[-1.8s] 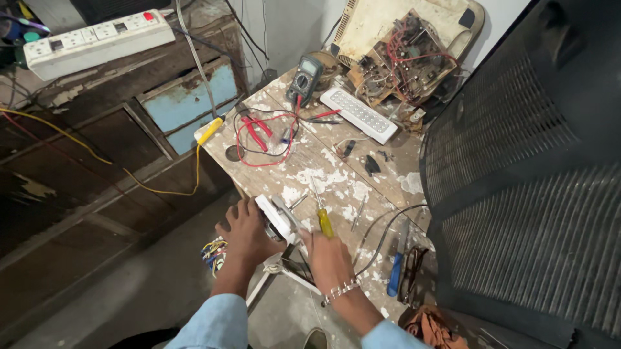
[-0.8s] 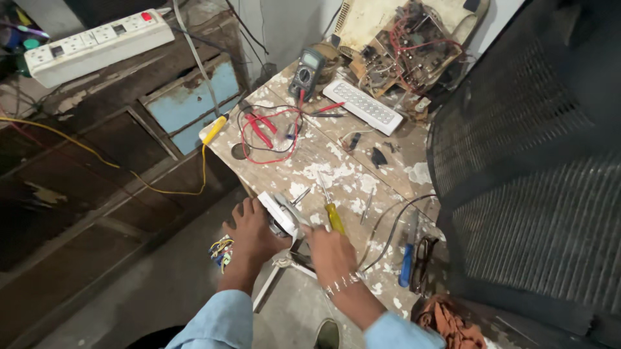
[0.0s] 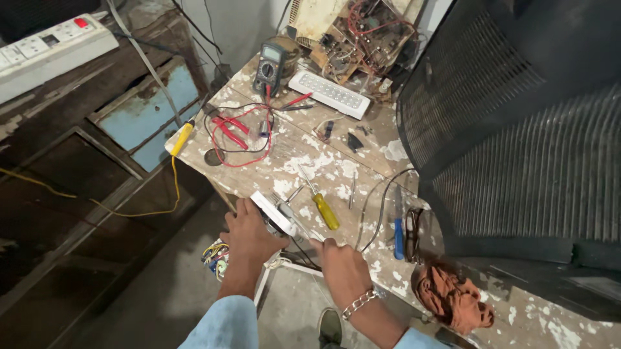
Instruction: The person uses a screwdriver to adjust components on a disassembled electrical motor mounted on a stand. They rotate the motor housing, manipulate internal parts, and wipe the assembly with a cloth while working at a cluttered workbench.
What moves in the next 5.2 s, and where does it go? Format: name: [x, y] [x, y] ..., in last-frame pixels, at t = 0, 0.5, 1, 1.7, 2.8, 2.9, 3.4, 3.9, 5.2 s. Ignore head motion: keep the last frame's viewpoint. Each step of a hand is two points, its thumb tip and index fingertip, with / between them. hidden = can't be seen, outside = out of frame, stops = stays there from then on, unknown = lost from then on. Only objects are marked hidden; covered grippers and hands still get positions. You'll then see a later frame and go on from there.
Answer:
fan motor on white stand: [268, 221] [252, 221] [253, 227] [258, 226] [248, 230] [249, 230] [255, 229] [249, 227] [251, 226]
gray cleaning toothbrush: [303, 229] [291, 212] [301, 227] [290, 204] [276, 218] [281, 228] [298, 230] [297, 229] [292, 231]
left hand: [288, 243]/[251, 203] [272, 242]/[234, 201] [273, 249]/[237, 208] [278, 248]/[241, 207] [273, 253]/[239, 214] stops
right hand: [311, 237]/[326, 250] [302, 224]/[310, 242] [306, 225]/[313, 237] [300, 212]/[313, 226] [284, 226]/[300, 247] [292, 234]/[309, 255] [310, 235]/[321, 259] [313, 243]/[323, 266] [301, 232]/[313, 253]

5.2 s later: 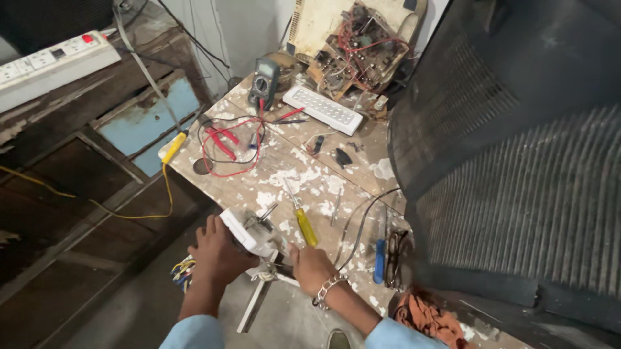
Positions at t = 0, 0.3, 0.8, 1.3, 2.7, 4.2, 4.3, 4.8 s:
gray cleaning toothbrush: [280, 244] [268, 224] [270, 228] [275, 228] [266, 221] [292, 258] [306, 257] [290, 265]
right hand: [289, 246]/[301, 268] [273, 229]/[284, 251] [276, 231]/[286, 253] [281, 234]/[293, 255] [273, 229]/[284, 251] [306, 263]/[310, 296] [311, 264]/[309, 295] [297, 264]/[304, 289]

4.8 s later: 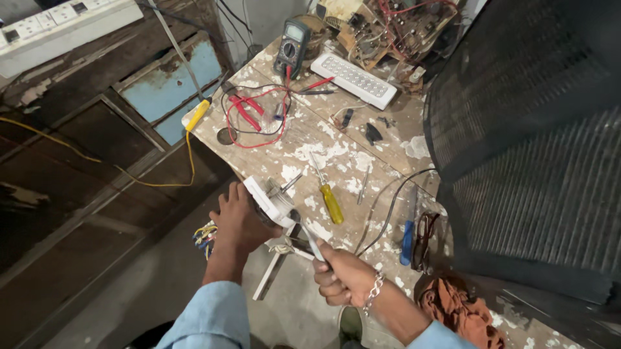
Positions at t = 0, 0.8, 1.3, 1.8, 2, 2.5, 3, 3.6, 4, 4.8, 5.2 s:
fan motor on white stand: [258, 208] [257, 209] [262, 208] [262, 212] [260, 213] [256, 209] [258, 208] [266, 212] [275, 207] [290, 202] [289, 198]
gray cleaning toothbrush: [311, 240] [299, 225] [328, 225] [311, 217] [311, 218] [310, 199] [311, 234] [314, 233] [303, 219] [300, 234] [307, 232]
left hand: [280, 235]/[246, 189] [276, 238]/[247, 190] [281, 239]/[251, 188] [282, 241]/[249, 190] [280, 241]/[248, 191] [276, 239]/[244, 188] [275, 234]/[243, 186] [270, 246]/[229, 193] [265, 252]/[228, 219] [276, 242]/[249, 212] [277, 236]/[247, 212]
right hand: [318, 240]/[325, 265] [297, 229]/[306, 249] [316, 228]/[315, 246] [296, 221]/[290, 227] [295, 222]/[289, 224] [318, 221]/[315, 221] [323, 247]/[323, 243] [329, 251]/[331, 240] [320, 240]/[323, 236] [318, 248]/[325, 243] [319, 244]/[330, 238]

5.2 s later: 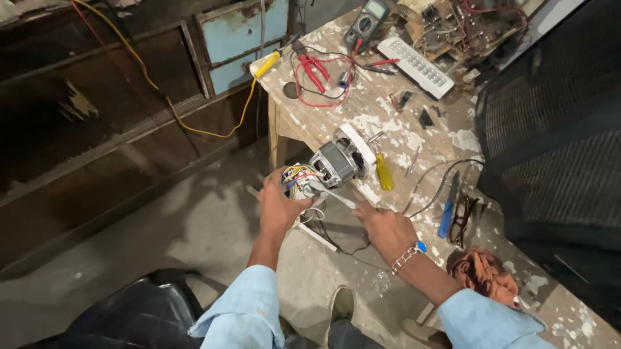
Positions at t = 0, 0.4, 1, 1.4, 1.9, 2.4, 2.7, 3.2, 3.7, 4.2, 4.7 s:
fan motor on white stand: [333, 164] [335, 166] [327, 164] [328, 163] [322, 164] [322, 164] [319, 167] [323, 167] [319, 167] [315, 167] [314, 169]
gray cleaning toothbrush: [342, 200] [339, 199] [323, 202] [325, 199] [328, 216] [305, 214] [302, 223] [330, 247] [314, 235] [310, 222] [314, 227]
left hand: [314, 197]/[289, 169] [315, 203]/[291, 173] [312, 201]/[286, 170] [313, 202]/[288, 173] [308, 197]/[294, 161] [303, 194]/[297, 175] [302, 195]/[293, 176] [304, 195]/[296, 176] [303, 197]/[294, 176] stops
right hand: [353, 212]/[361, 209] [355, 215]/[363, 210] [329, 219]/[333, 222] [331, 217]/[336, 219] [332, 226]/[327, 239] [299, 221]/[289, 233] [300, 229]/[289, 246] [328, 243]/[317, 253] [309, 238]/[298, 247] [313, 227]/[302, 239] [321, 233]/[313, 248]

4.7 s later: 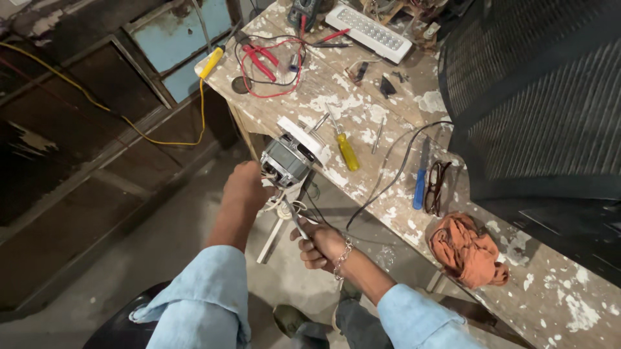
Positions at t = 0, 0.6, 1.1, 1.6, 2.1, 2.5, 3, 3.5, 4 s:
fan motor on white stand: [286, 161] [297, 158] [302, 158] [293, 161] [285, 164] [278, 168] [285, 165] [299, 160] [304, 164]
gray cleaning toothbrush: [296, 219] [319, 195] [298, 185] [297, 159] [275, 161] [276, 186] [259, 176] hidden hidden
left hand: [276, 193]/[262, 175] [285, 195]/[268, 180] [289, 189]/[275, 178] [287, 193]/[270, 179] [272, 196]/[260, 184] [265, 197]/[250, 183] [260, 189]/[236, 175] [276, 196]/[261, 193] [291, 198]/[274, 192]
right hand: [304, 223]/[298, 239] [330, 214]/[339, 210] [332, 214]/[301, 174] [336, 193]/[302, 161] [307, 187]/[280, 156] [304, 218]/[283, 184] [276, 195]/[270, 179] [281, 188]/[282, 185] [278, 175]/[281, 168]

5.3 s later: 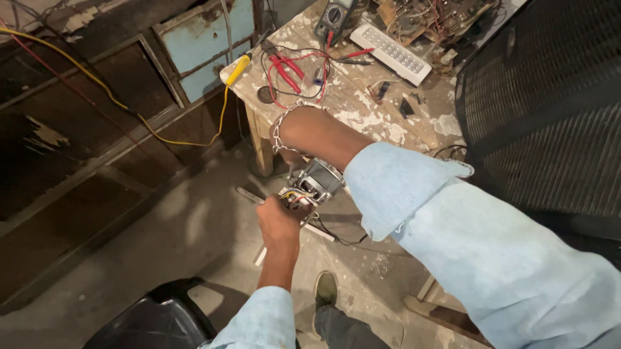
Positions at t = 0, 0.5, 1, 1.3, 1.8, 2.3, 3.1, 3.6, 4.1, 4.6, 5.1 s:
fan motor on white stand: [317, 180] [315, 179] [308, 181] [311, 176] [301, 172] [304, 174] [300, 168] [305, 172] stops
gray cleaning toothbrush: [291, 172] [302, 171] [314, 170] [322, 170] [312, 186] [316, 190] [320, 164] [323, 160] [329, 170] stops
left hand: [308, 207]/[287, 206] [306, 206]/[287, 203] [299, 203]/[278, 199] [302, 205]/[279, 199] [291, 205]/[264, 196] [293, 207]/[264, 191] [282, 198]/[270, 176] [285, 200]/[277, 183] stops
right hand: [291, 149]/[292, 142] [294, 169]/[293, 162] [303, 150]/[305, 146] [333, 181]/[335, 177] [346, 219]/[318, 183] [345, 223]/[321, 191] [341, 202]/[324, 162] [336, 185]/[327, 160] [351, 209]/[336, 173] [348, 211]/[335, 177] [349, 217]/[335, 178]

